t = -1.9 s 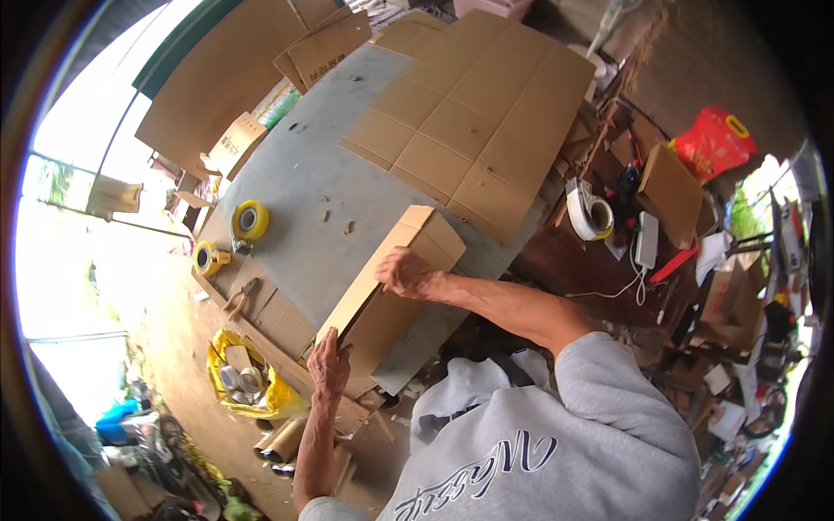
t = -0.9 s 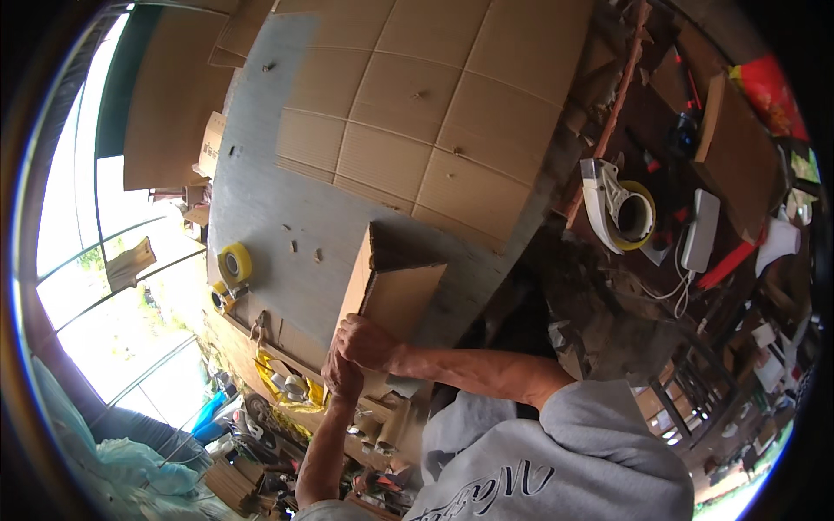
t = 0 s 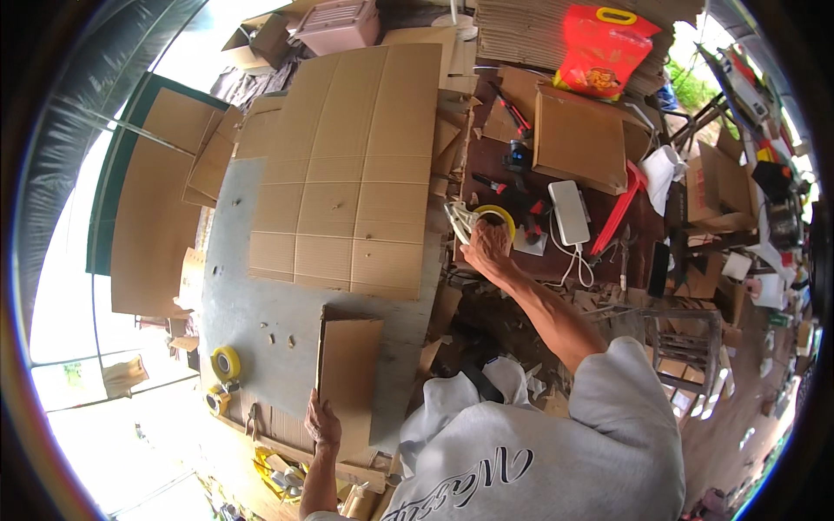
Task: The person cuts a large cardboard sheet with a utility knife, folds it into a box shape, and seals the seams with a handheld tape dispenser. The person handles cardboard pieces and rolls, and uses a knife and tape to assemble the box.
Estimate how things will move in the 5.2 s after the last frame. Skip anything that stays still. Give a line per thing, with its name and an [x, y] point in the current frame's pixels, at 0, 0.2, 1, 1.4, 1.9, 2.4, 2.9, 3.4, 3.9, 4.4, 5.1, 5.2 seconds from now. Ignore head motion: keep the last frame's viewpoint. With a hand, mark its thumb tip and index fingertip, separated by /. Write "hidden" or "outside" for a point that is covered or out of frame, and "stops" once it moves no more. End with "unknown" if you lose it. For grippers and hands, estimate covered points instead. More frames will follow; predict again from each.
long folded cardboard box: [348, 378] [349, 380] [322, 394] [315, 399] [316, 396] [317, 395] [313, 394] [315, 396] [317, 394] [331, 389] [338, 386] [324, 392]
white handheld tape dispenser: [480, 223] [480, 226] [349, 407] [346, 407] [355, 410] [362, 414] [350, 410] [345, 408] stops
left hand: [327, 403]/[315, 390] [330, 403]/[316, 390] [338, 403]/[324, 387] [321, 406]/[324, 392] [321, 397]/[332, 395] [326, 404]/[333, 399] [323, 396]/[321, 395] [303, 379]/[305, 385] [305, 380]/[304, 385] [324, 378]/[324, 383] [325, 378]/[320, 378] [326, 398]/[320, 385]
right hand: [467, 244]/[479, 231] [466, 248]/[481, 242] [360, 427]/[360, 416] [356, 424]/[359, 411] [364, 431]/[370, 413] [376, 435]/[371, 415] [360, 430]/[365, 414] [352, 425]/[365, 415] [343, 425]/[358, 418] stops

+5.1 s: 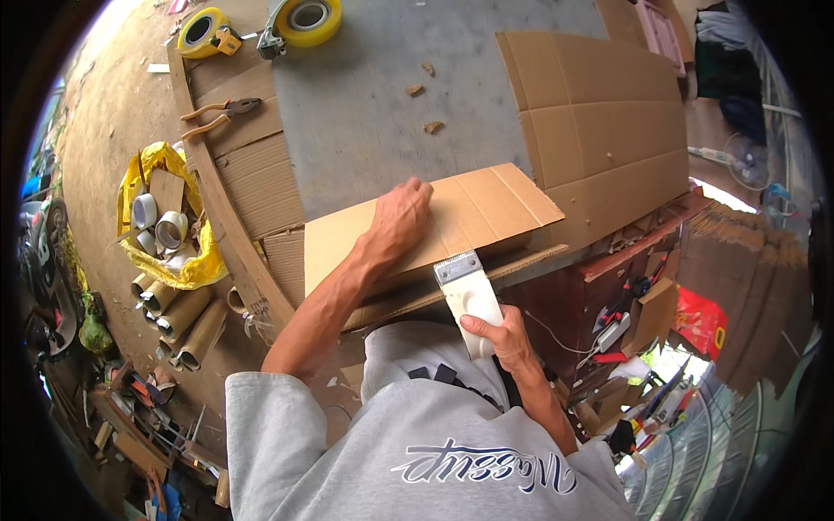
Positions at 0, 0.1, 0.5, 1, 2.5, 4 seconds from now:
white handheld tape dispenser: [469, 298] [469, 296] [470, 303] [475, 334] [458, 284] [510, 329]
left hand: [428, 211]/[419, 201] [430, 247]/[435, 222] [412, 272]/[424, 240] [414, 269]/[428, 241] [457, 239]/[465, 213] [437, 236]/[433, 202]
right hand: [466, 320]/[464, 321] [467, 318]/[465, 318] [475, 315]/[465, 321] [482, 347]/[470, 351] [463, 278]/[456, 280] [517, 332]/[507, 324]

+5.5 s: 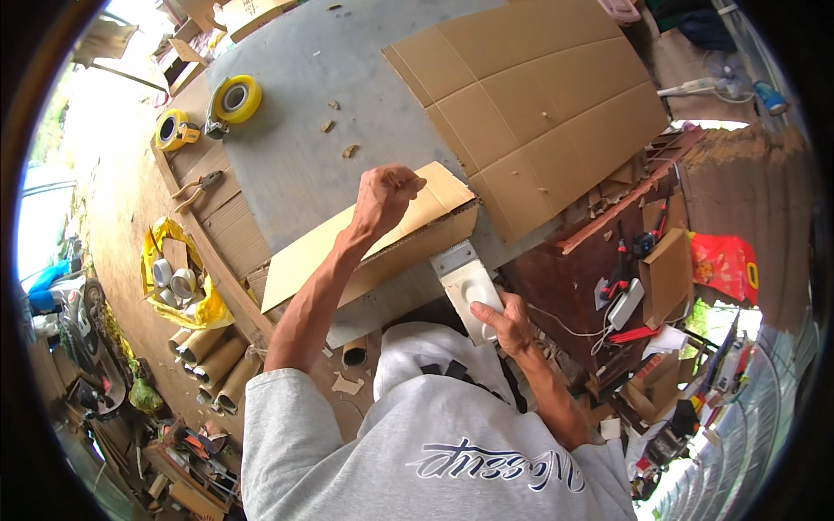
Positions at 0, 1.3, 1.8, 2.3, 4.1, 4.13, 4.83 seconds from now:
long folded cardboard box: [375, 242] [375, 239] [380, 241] [375, 244] [373, 242] [372, 242] [402, 252]
white handheld tape dispenser: [468, 289] [464, 283] [456, 292] [454, 279] [514, 341] [510, 342] [427, 346]
left hand: [420, 181]/[414, 187] [427, 240]/[442, 200] [424, 242]/[439, 205] [449, 236]/[437, 220] [337, 258]/[324, 256] [336, 260]/[321, 257] [354, 304]/[340, 283]
right hand: [475, 305]/[469, 302] [472, 290]/[464, 292] [459, 288]/[460, 302] [449, 267]/[465, 292] [517, 346]/[521, 336] [519, 346]/[520, 341] [436, 371]/[435, 354]

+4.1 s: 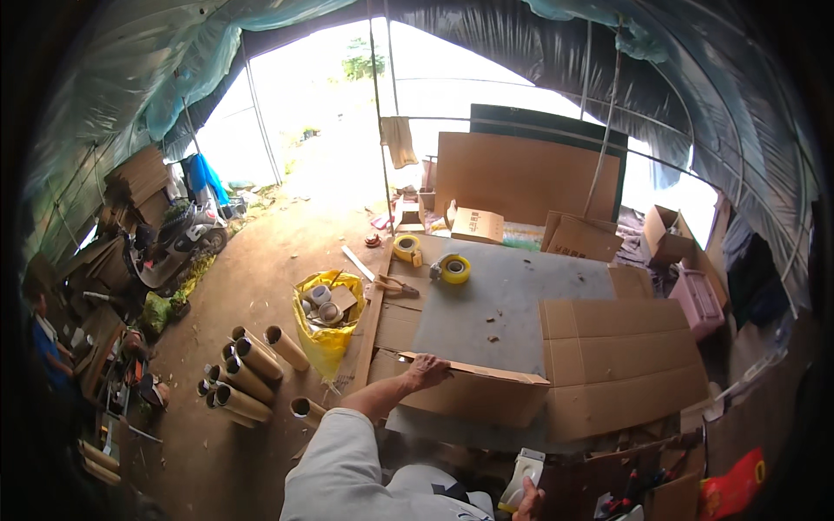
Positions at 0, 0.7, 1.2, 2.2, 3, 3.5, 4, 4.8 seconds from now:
long folded cardboard box: [472, 388] [491, 392] [489, 388] [489, 388] [489, 386] [491, 385] [491, 394] [494, 399]
white handheld tape dispenser: [523, 481] [478, 431] [444, 413] [466, 415] [465, 416] [461, 440] [468, 443] [461, 469]
left hand: [448, 378]/[440, 372] [444, 399]/[448, 382] [445, 387]/[447, 400] [468, 376]/[461, 380] [451, 404]/[467, 385] [455, 404]/[470, 386] [473, 413]/[482, 389] [482, 408]/[482, 400]
right hand: [526, 491]/[531, 479] [476, 441]/[476, 443] [440, 423]/[447, 426] [473, 416]/[462, 427] [475, 412]/[464, 427] [471, 438]/[458, 453] [478, 436]/[470, 441] [466, 459]/[463, 468]

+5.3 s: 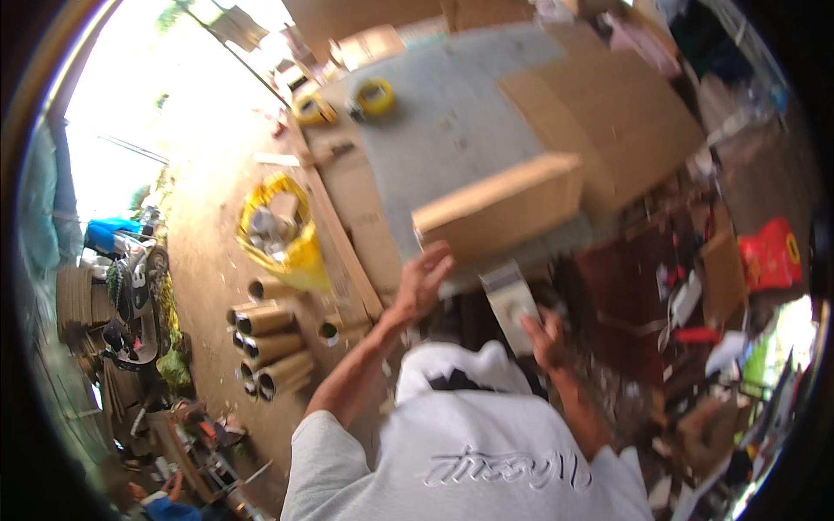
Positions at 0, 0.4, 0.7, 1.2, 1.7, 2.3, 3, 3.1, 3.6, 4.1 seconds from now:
white handheld tape dispenser: [511, 305] [486, 320] [466, 294] [456, 258] [452, 257] [450, 253] [464, 290] [462, 288] [459, 287] [461, 278]
left hand: [450, 261]/[445, 246] [468, 274]/[476, 285] [452, 252]/[455, 262] [431, 200]/[432, 203] [438, 219]/[432, 221] [429, 247]/[439, 212] [444, 250]/[451, 218] [441, 252]/[450, 217] [453, 244]/[447, 215] [451, 239]/[448, 212]
right hand: [525, 315]/[517, 316] [495, 333]/[497, 328] [474, 302]/[478, 305] [464, 255]/[460, 275] [457, 246]/[454, 269] [456, 241]/[454, 265] [471, 286]/[468, 305] [469, 282]/[469, 304] [459, 274]/[462, 297] [452, 254]/[459, 259]

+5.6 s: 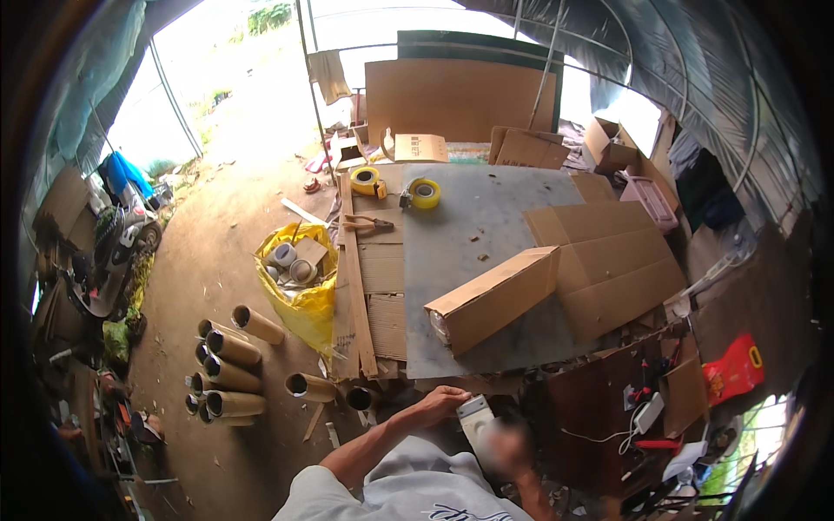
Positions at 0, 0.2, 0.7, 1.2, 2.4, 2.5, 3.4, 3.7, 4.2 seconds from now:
white handheld tape dispenser: [480, 427] [469, 427] [428, 405] [424, 356] [424, 359] [425, 359] [400, 344] [418, 366] [405, 350]
left hand: [468, 394]/[473, 403] [463, 398]/[464, 408] [412, 334]/[413, 338] [433, 293]/[437, 294] [446, 304]/[449, 299] [449, 306]/[454, 295] [462, 332]/[476, 294] stops
right hand: [491, 442]/[492, 445] [485, 441]/[484, 440] [436, 411]/[439, 419] [414, 363]/[421, 375] [411, 360]/[422, 376] [412, 360]/[423, 375] [378, 341]/[387, 358] [395, 363]/[407, 375] [382, 347]/[394, 361]

